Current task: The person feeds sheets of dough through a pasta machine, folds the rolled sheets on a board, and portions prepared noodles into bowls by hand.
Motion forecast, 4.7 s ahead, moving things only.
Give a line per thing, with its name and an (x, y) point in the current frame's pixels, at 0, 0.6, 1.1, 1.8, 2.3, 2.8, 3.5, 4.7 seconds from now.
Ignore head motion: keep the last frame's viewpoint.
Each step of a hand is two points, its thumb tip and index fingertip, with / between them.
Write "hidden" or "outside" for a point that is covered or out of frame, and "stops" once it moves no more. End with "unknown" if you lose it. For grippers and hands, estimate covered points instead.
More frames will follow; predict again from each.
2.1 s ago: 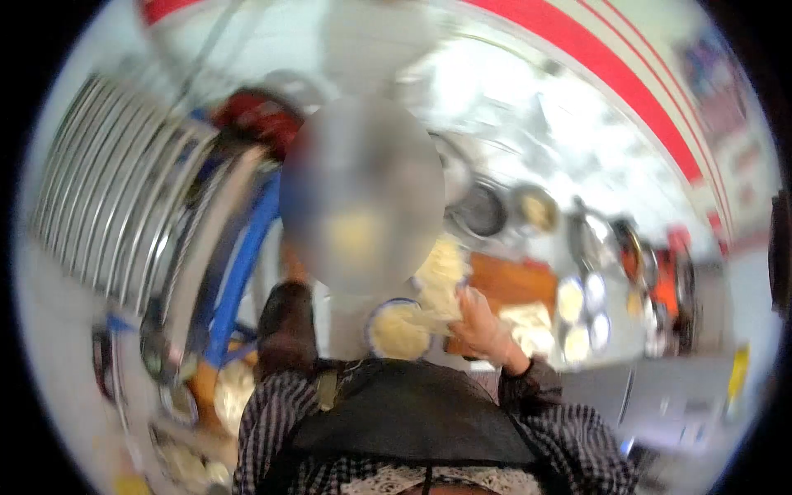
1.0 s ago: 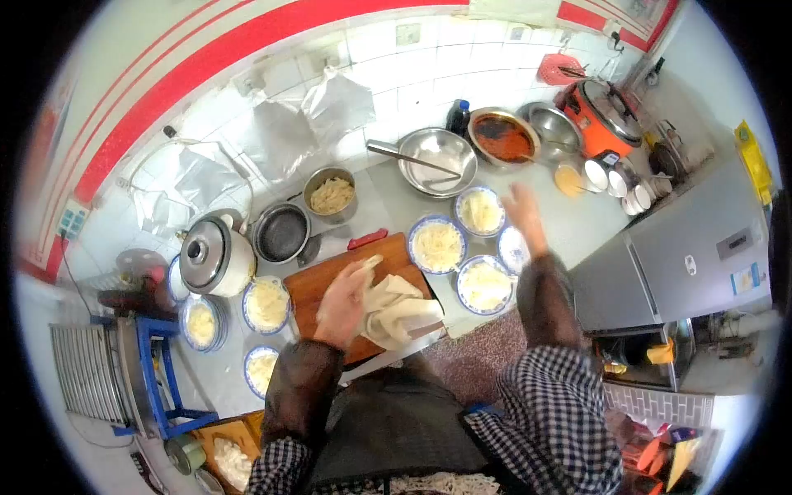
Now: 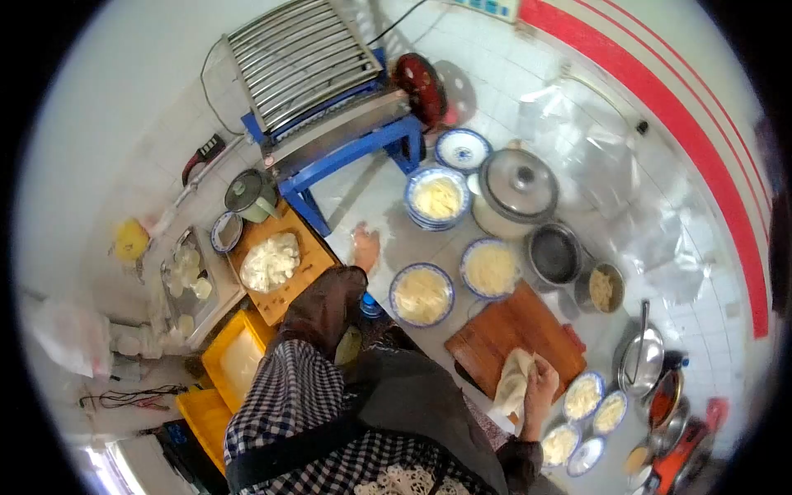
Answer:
dough sheet: (512, 384) (527, 383) (527, 383) (527, 383) (536, 397) (521, 390) (510, 287) (301, 61)
left hand: (380, 232)/(370, 224) (368, 195)/(367, 191) (377, 224)/(376, 217) (428, 253)/(425, 250) (559, 411)/(578, 403) (554, 386)/(563, 369) (504, 248)/(514, 237) (224, 41)/(226, 43)
right hand: (534, 370)/(540, 363) (471, 318)/(476, 312) (460, 303)/(467, 300) (497, 314)/(483, 306) (606, 422)/(608, 411) (549, 407)/(556, 406) (572, 372)/(570, 337) outside

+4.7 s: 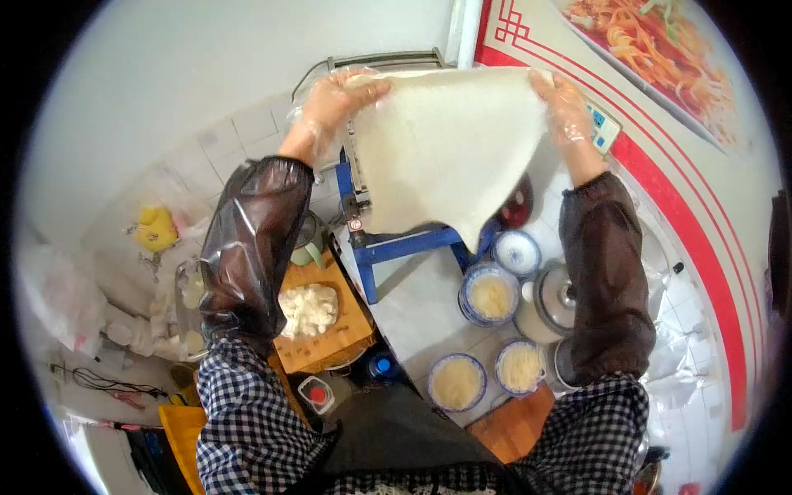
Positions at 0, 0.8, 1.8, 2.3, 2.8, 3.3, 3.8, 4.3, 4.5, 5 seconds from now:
dough sheet: (445, 148) (421, 131) (422, 148) (420, 160) (420, 172) (420, 184) (445, 192) (445, 192) (445, 192) hidden
left hand: (391, 92)/(381, 90) (373, 82)/(367, 79) (374, 111)/(372, 109) (375, 131)/(372, 130) (379, 156)/(376, 154) (377, 176)/(373, 175) (405, 274)/(396, 253) (415, 263)/(410, 253) (420, 274)/(416, 258) (432, 276)/(430, 267)
right hand: (534, 77)/(546, 74) (480, 63)/(488, 62) (474, 83)/(478, 86) (466, 104)/(471, 108) (459, 123)/(468, 124) (453, 145)/(465, 138) (474, 227)/(477, 224) (421, 239)/(421, 231) (417, 256)/(417, 247) (473, 316)/(482, 306)

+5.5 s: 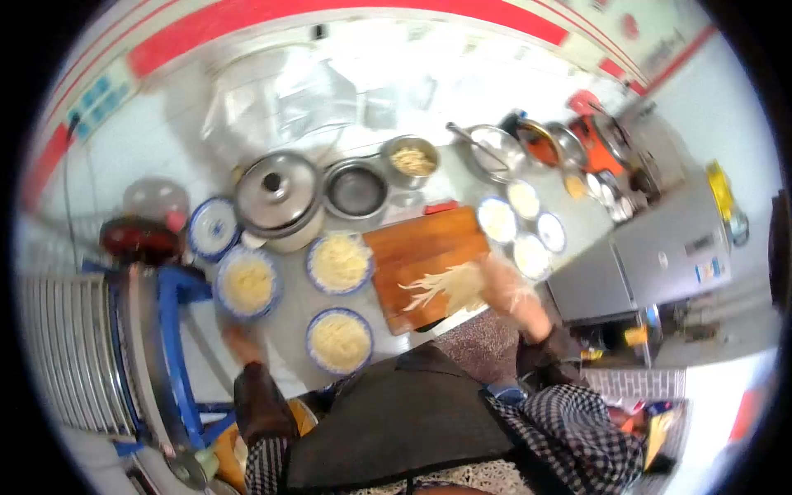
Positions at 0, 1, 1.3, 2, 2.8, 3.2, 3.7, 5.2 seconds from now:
bunch of cut noodles: (455, 286) (549, 233) (562, 229) (432, 275) (429, 274) (429, 274) (429, 274) hidden
blue-and-white bowl: (551, 231) (543, 234) (556, 230) (422, 270) (430, 271) stops
clear plastic bag of noodles: hidden (549, 233) (562, 229) (432, 275) (429, 274) (429, 274) (429, 274) (451, 273)
left hand: (238, 328)/(231, 322) (397, 316)/(388, 304) (498, 257)/(492, 250) (304, 344)/(291, 342) (318, 338)/(315, 327) (142, 135)/(118, 107) (203, 136)/(187, 114) (436, 300)/(427, 290)
right hand: (487, 280)/(480, 263) (556, 254)/(558, 249) (576, 241)/(573, 237) (456, 279)/(451, 271) (468, 261)/(466, 254) (494, 263)/(493, 254) (477, 274)/(477, 265) (471, 240)/(466, 233)

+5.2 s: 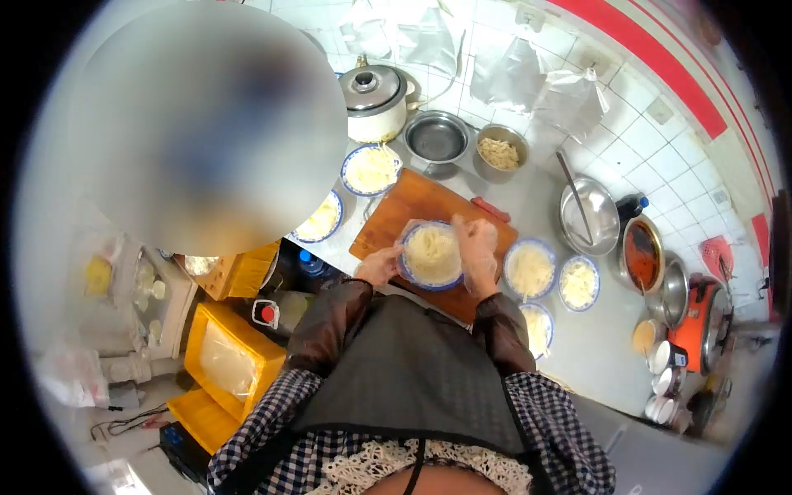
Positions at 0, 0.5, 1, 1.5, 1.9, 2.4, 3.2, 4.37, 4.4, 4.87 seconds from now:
blue-and-white bowl: (318, 217) (318, 217) (318, 217) (318, 217) (318, 217) (318, 217) (314, 214) (255, 402) (254, 408) (270, 450)
clear plastic bag of noodles: (432, 252) (426, 254) (431, 258) (427, 266) (429, 258) (429, 256) (428, 255) (209, 344) (201, 349) hidden
clear plastic bag of noodles: (318, 217) (318, 217) (318, 217) (318, 217) (318, 217) (318, 217) (318, 217) (249, 405) (248, 411) (260, 453)
left hand: (401, 260)/(405, 249) (389, 245)/(387, 240) (443, 247)/(440, 228) (433, 242)/(430, 240) (423, 253)/(426, 249) (419, 257)/(422, 253) (315, 241)/(322, 239) (275, 414)/(273, 413) (273, 419)/(270, 418) (280, 461)/(278, 454)
right hand: (455, 225)/(463, 222) (470, 244)/(466, 233) (445, 230)/(448, 228) (440, 239)/(437, 231) (455, 242)/(458, 242) (442, 258)/(442, 255) (432, 251)/(429, 248) (193, 336)/(194, 331) (185, 341)/(186, 336) (269, 402)/(267, 410)

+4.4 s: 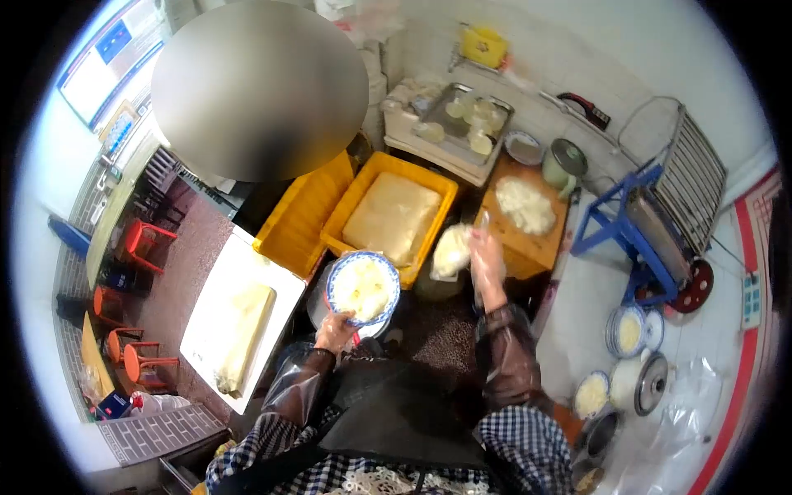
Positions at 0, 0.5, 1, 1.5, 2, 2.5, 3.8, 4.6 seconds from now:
blue-and-white bowl: (363, 288) (308, 301) (354, 294) (516, 418) (533, 462) (531, 469) stops
clear plastic bag of noodles: (363, 288) (305, 296) (354, 289) (524, 426) (539, 469) (539, 482) (537, 488) (540, 491)
left hand: (355, 318)/(354, 310) (301, 323)/(305, 314) (330, 312)/(336, 301) (509, 404)/(513, 404) (528, 452)/(533, 446) (535, 458)/(536, 449) (538, 483)/(542, 481) (544, 479)/(544, 477)
right hand: (471, 240)/(472, 235) (374, 310)/(358, 296) (436, 243)/(428, 243) (564, 470)/(560, 459) (542, 481)/(540, 479) outside/(553, 494) (544, 486)/(545, 482) outside/(554, 493)

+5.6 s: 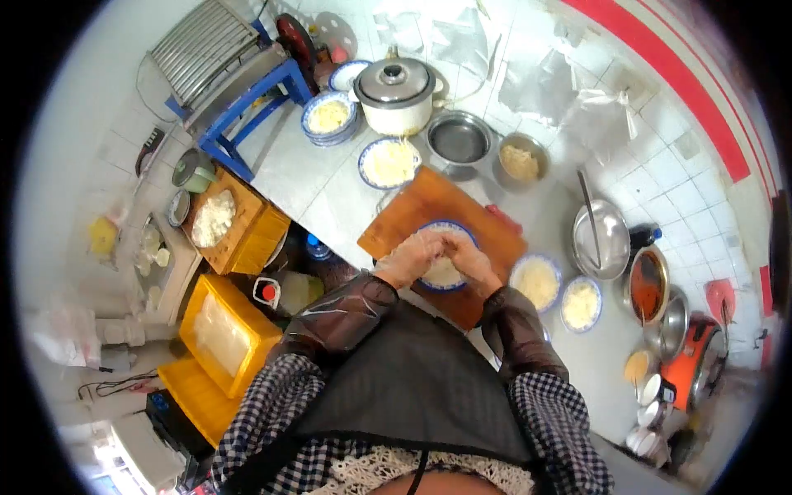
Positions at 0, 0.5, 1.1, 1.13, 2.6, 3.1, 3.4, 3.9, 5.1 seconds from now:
blue-and-white bowl: (390, 163) (390, 163) (374, 172) (378, 176) (445, 261) stops
clear plastic bag of noodles: (443, 264) (433, 253) (438, 179) (442, 176) (447, 198) stops
clear plastic bag of noodles: (390, 163) (390, 163) (374, 173) (378, 176) (448, 264) (444, 267) (446, 272) (446, 262) (444, 258)
left hand: (434, 252)/(437, 249) (373, 195)/(373, 194) (360, 200)/(363, 185) (363, 205)/(366, 189) (429, 244)/(436, 234) (446, 253)/(445, 245) (450, 253)/(461, 248) (429, 251)/(428, 249) (443, 258)/(433, 258)
right hand: (443, 247)/(434, 241) (440, 258)/(430, 243) (441, 182)/(441, 176) (438, 184)/(434, 182) (482, 244)/(482, 249) (460, 254)/(463, 251) (458, 246)/(454, 245) (474, 242)/(470, 249) (460, 258)/(453, 252)

